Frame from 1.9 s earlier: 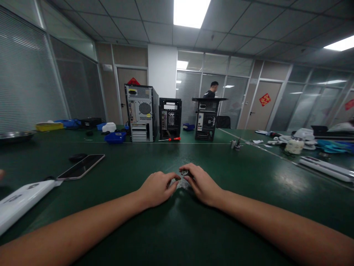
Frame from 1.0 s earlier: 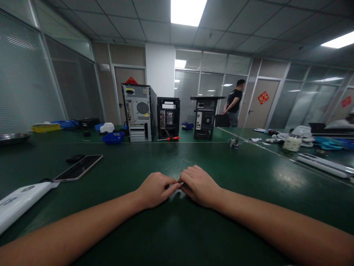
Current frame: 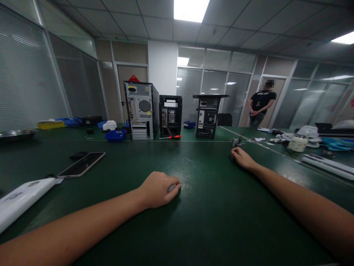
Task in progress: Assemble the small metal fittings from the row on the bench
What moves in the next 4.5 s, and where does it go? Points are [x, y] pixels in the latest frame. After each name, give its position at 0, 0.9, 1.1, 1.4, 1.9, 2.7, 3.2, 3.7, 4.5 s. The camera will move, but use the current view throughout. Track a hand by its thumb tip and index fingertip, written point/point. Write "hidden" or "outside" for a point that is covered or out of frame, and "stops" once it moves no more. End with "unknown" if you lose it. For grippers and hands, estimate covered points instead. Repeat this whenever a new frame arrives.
small cylindrical metal fitting: hidden [240, 159] [240, 159] [240, 159] [240, 159] [242, 159] [244, 157] [226, 156] [195, 177]
left hand: [180, 187]/[179, 189] [186, 188]/[185, 189] [184, 188]/[182, 191] [182, 189]/[181, 190] [182, 188]/[181, 190] [184, 189]/[182, 191] [183, 189]/[182, 190] [184, 188]/[183, 190] [188, 183]/[185, 182]
right hand: [233, 152]/[232, 153] [245, 151]/[243, 149] [245, 152]/[240, 149] [242, 153]/[238, 150] [240, 154]/[237, 152] [240, 154]/[242, 156] [239, 161]/[238, 154] [223, 159]/[217, 152] [197, 180]/[188, 171]

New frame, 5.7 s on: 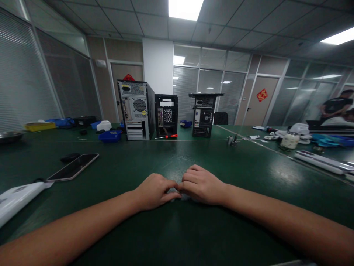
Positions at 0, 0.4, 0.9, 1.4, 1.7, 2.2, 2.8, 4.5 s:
right hand: [183, 193]/[180, 190] [218, 152]/[217, 151] [235, 151]/[236, 152] [240, 149]/[240, 150] [247, 144]/[249, 144] [244, 149]/[241, 148] [242, 151]/[239, 149] unknown

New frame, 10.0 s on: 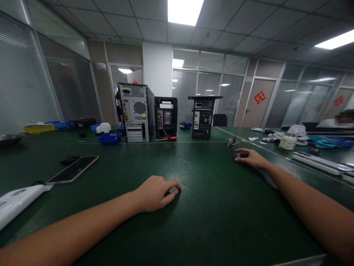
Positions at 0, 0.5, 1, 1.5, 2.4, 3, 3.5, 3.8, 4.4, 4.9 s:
small cylindrical metal fitting: [243, 155] [221, 152] [194, 183] [191, 168] hidden hidden hidden [246, 157] stops
left hand: [177, 193]/[181, 190] [178, 190]/[181, 186] [178, 185]/[174, 188] [178, 183]/[176, 183] [182, 201]/[179, 192] [176, 201]/[180, 190] [179, 204]/[184, 193] [180, 203]/[184, 193] stops
right hand: [236, 159]/[234, 152] [213, 155]/[209, 148] [186, 190]/[177, 183] [191, 174]/[184, 167] [182, 195]/[181, 192] [231, 151]/[231, 153] [241, 152]/[239, 156] [243, 153]/[241, 155] [248, 147]/[249, 145] [248, 153]/[244, 150]

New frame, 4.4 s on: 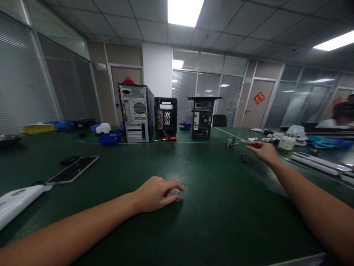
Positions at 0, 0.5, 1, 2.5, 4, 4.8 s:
right hand: [247, 147]/[247, 145] [247, 153]/[243, 150] [246, 152]/[242, 150] [242, 151]/[242, 152] [241, 151]/[240, 152] unknown

